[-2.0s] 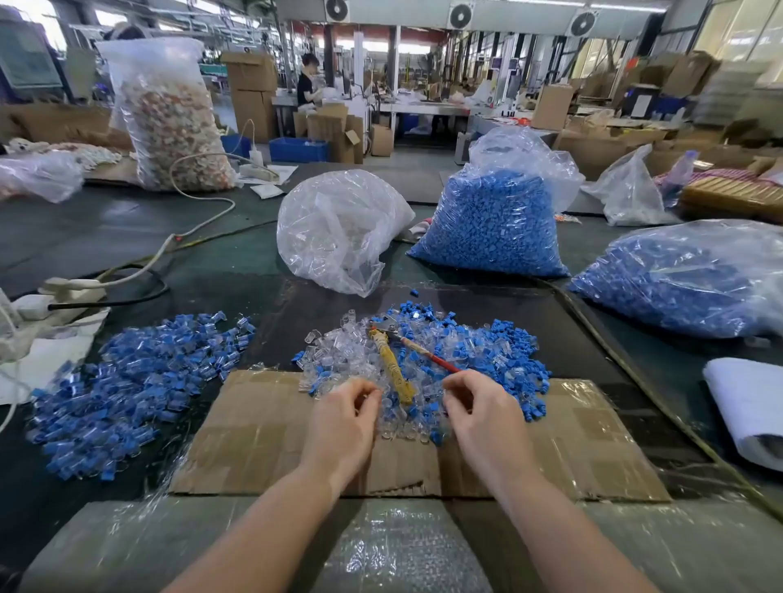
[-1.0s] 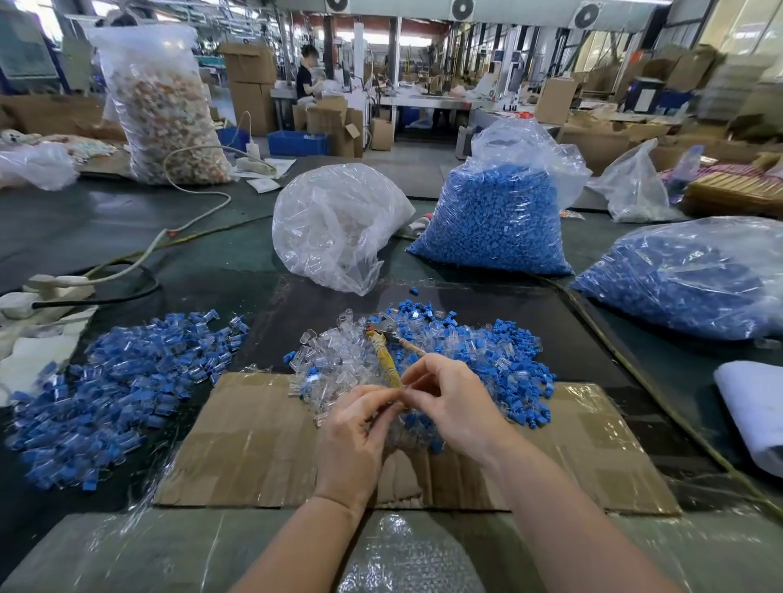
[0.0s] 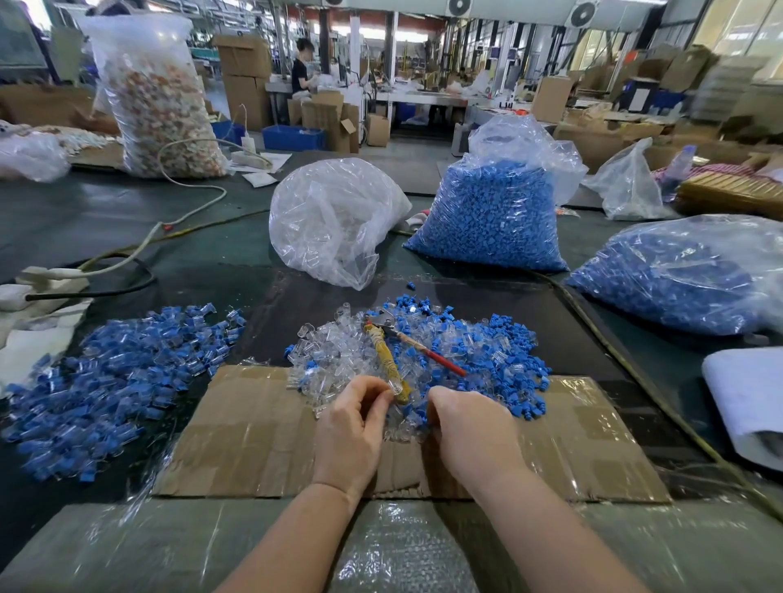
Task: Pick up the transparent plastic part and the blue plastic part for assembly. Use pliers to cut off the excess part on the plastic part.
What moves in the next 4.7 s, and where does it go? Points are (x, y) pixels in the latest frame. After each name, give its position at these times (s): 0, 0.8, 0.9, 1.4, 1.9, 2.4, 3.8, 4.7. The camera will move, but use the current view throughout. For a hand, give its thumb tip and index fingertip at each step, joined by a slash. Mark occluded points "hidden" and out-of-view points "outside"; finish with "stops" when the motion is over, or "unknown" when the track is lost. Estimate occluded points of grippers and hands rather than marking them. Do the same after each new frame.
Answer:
pliers with yellow and red handles: (396, 348) (396, 348) (396, 348) (396, 348) (396, 348) (396, 348) (397, 339) (434, 409)
small clear and blue plastic parts: (394, 386) (395, 390) (396, 390) (399, 393) (389, 394) (391, 397) (388, 403) (393, 375)
left hand: (391, 395)/(397, 394) (392, 399)/(398, 395) (391, 398)/(397, 394) (391, 399)/(399, 393) (382, 395)/(389, 390) (389, 401)/(388, 397) (391, 403)/(392, 402) (387, 372)/(387, 372)
right hand: (444, 408)/(434, 411) (439, 391)/(426, 377) (438, 386)/(424, 376) (402, 383)/(406, 386) (387, 397)/(383, 381) (392, 400)/(382, 384) (409, 356)/(419, 345) (449, 460)/(429, 438)

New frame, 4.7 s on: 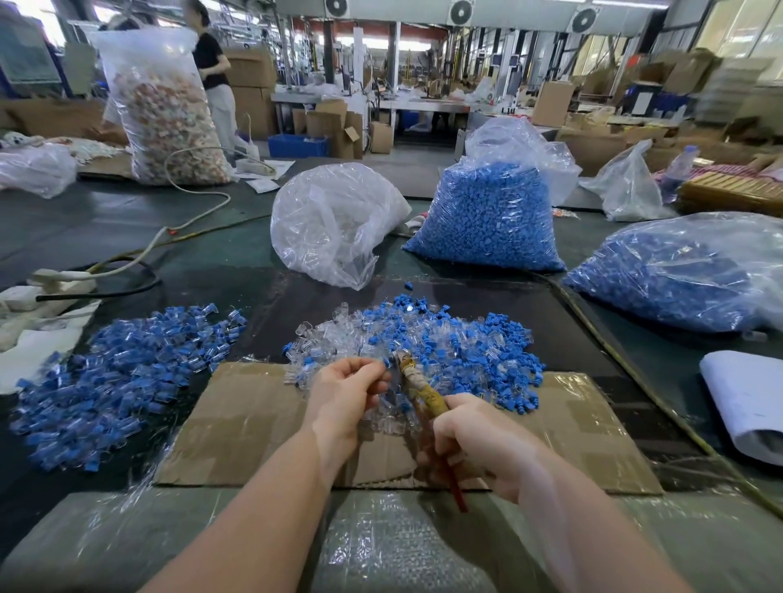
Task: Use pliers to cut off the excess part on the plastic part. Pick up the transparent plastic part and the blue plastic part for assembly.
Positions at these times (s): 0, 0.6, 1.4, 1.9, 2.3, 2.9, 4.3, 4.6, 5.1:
pliers with yellow and red handles: (422, 399) (406, 387) (401, 381) (404, 383) (409, 374) (474, 362) (475, 400) stops
small clear and blue plastic parts: (387, 369) (372, 360) (369, 357) (375, 358) (363, 354) hidden hidden hidden hidden
left hand: (381, 367)/(380, 367) (366, 357)/(367, 358) (362, 355)/(365, 356) (367, 358)/(371, 358) (357, 349)/(361, 352) (281, 369)/(281, 357) (423, 428)/(417, 399) (415, 427)/(410, 401) (408, 422)/(406, 402)
right hand: (439, 450)/(420, 429) (429, 435)/(411, 413) (425, 432)/(389, 407) (424, 422)/(411, 417) (420, 422)/(396, 395) (466, 383)/(505, 346) (436, 409)/(434, 405) (432, 430)/(427, 415) (432, 428)/(424, 412)

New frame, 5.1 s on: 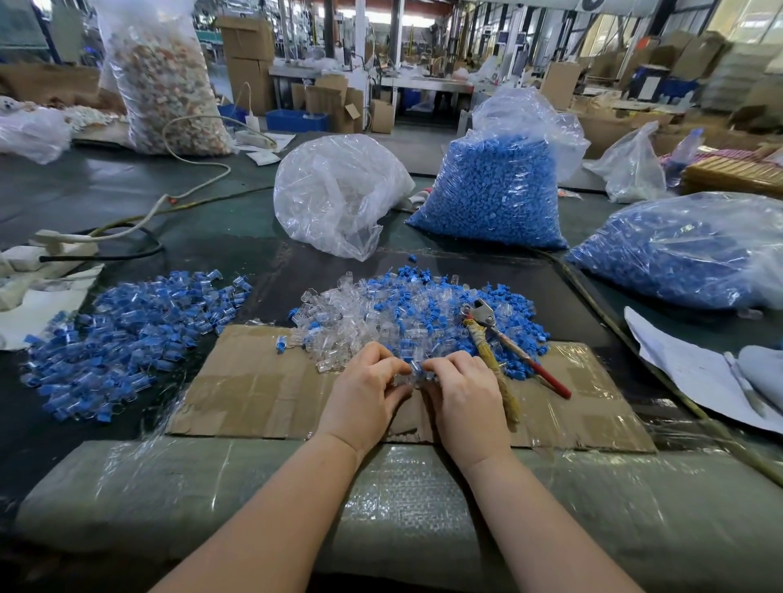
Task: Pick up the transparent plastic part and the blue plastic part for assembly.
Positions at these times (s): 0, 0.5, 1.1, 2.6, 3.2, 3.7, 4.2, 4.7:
small clear and blue plastic parts: (410, 378) (413, 367) (407, 364) (403, 363) (405, 366) stops
left hand: (414, 382)/(412, 364) (416, 382)/(418, 356) (407, 368)/(412, 353) (396, 364)/(405, 354) (401, 370)/(406, 361) stops
right hand: (436, 389)/(429, 374) (419, 365)/(417, 358) (464, 343)/(461, 337) (415, 370)/(413, 367) (417, 361)/(420, 370) (406, 369)/(411, 379) (401, 372)/(407, 371) (402, 376)/(403, 369)

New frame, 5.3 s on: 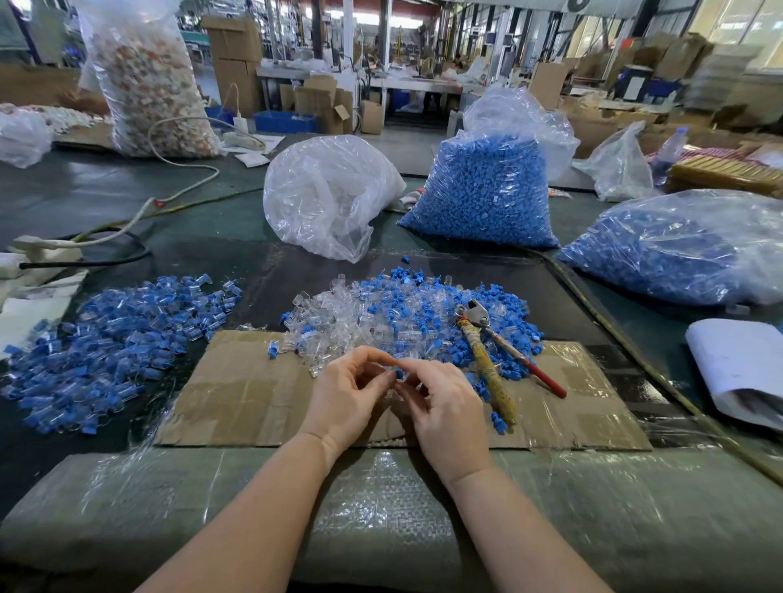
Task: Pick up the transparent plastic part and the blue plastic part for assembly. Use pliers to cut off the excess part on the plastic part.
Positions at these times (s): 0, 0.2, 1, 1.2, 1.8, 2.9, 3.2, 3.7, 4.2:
pliers with yellow and red handles: (491, 342) (491, 342) (481, 335) (480, 333) (424, 360) (417, 365) (416, 366) (416, 367) (480, 341)
small clear and blue plastic parts: (399, 372) (400, 373) (390, 356) (389, 348) (377, 331) (372, 331) (373, 332) (369, 328) hidden
left hand: (393, 372)/(399, 365) (393, 374)/(401, 366) (388, 359)/(393, 352) (388, 350)/(391, 344) (370, 334)/(373, 327) (364, 331)/(368, 325) (364, 332)/(369, 326) (362, 329)/(365, 323) (280, 343)/(282, 331)
right hand: (397, 385)/(395, 363) (396, 382)/(395, 364) (476, 364)/(519, 339) (478, 351)/(512, 347) (431, 391)/(428, 387) (429, 401)/(416, 382) (430, 402)/(413, 386) (420, 403)/(403, 392) (462, 357)/(498, 319)

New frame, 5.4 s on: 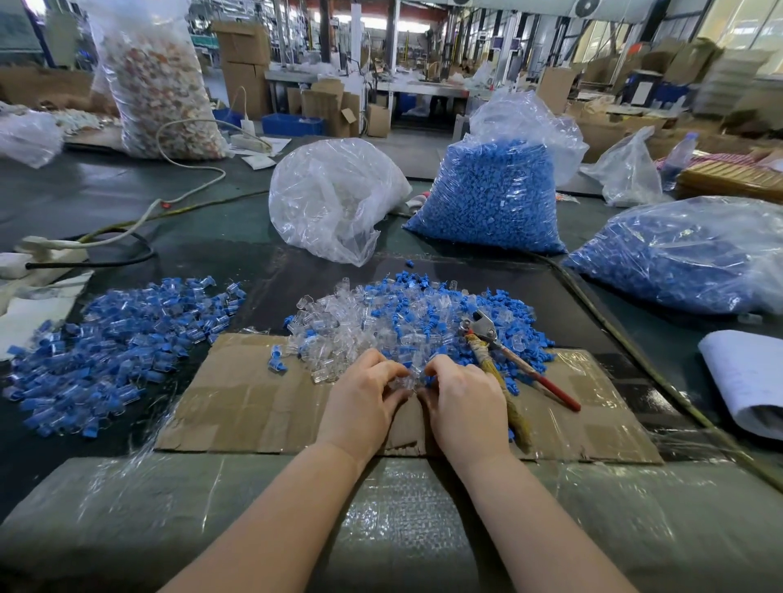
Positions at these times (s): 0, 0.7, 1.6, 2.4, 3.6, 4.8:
pliers with yellow and red handles: (498, 355) (498, 355) (498, 355) (498, 355) (486, 346) (428, 374)
small clear and blue plastic parts: (410, 381) (407, 387) (405, 378) (407, 383) (403, 382) (379, 340)
left hand: (412, 383)/(409, 363) (402, 391)/(402, 385) (400, 383)/(409, 370) (400, 383)/(408, 379) (400, 382)/(404, 378) (371, 343)/(372, 338)
right hand: (426, 375)/(425, 371) (441, 398)/(425, 366) (434, 378)/(430, 375) (405, 389)/(412, 386) (485, 365)/(522, 350) (433, 413)/(423, 397)

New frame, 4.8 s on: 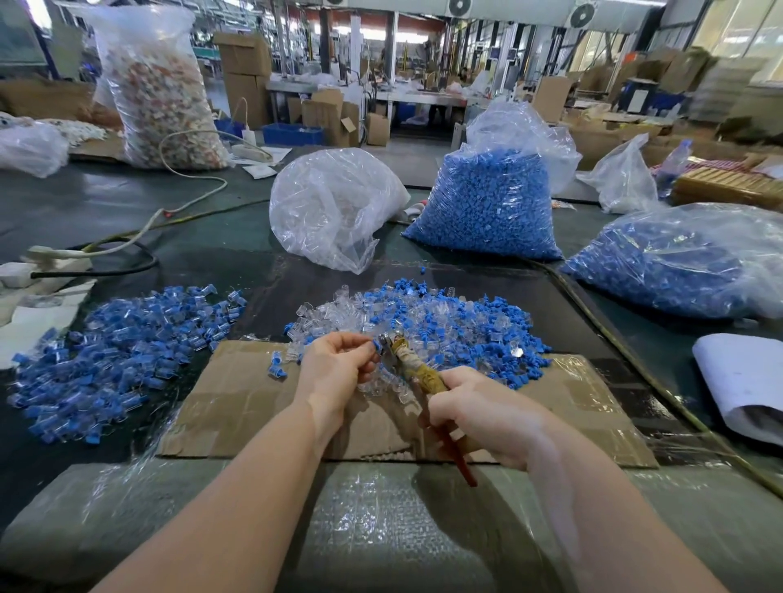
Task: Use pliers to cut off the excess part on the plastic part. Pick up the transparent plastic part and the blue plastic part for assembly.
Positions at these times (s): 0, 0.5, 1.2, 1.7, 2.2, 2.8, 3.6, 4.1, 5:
pliers with yellow and red handles: (425, 379) (422, 375) (422, 379) (422, 382) (432, 357) (478, 357) (488, 354) stops
small clear and blue plastic parts: (377, 346) (378, 343) (380, 347) (381, 347) (343, 339) hidden hidden hidden hidden
left hand: (369, 349)/(370, 344) (370, 344)/(372, 340) (372, 349)/(376, 345) (373, 351)/(377, 346) (336, 337)/(342, 335) (326, 345)/(326, 327) (411, 388)/(409, 378) (407, 386)/(407, 380) (391, 387)/(402, 371)
right hand: (430, 418)/(420, 402) (436, 416)/(422, 401) (432, 414)/(415, 397) (439, 414)/(428, 411) (437, 404)/(419, 365) (462, 369)/(497, 337) (424, 370)/(417, 368) (428, 382)/(433, 388) (425, 381)/(419, 377)

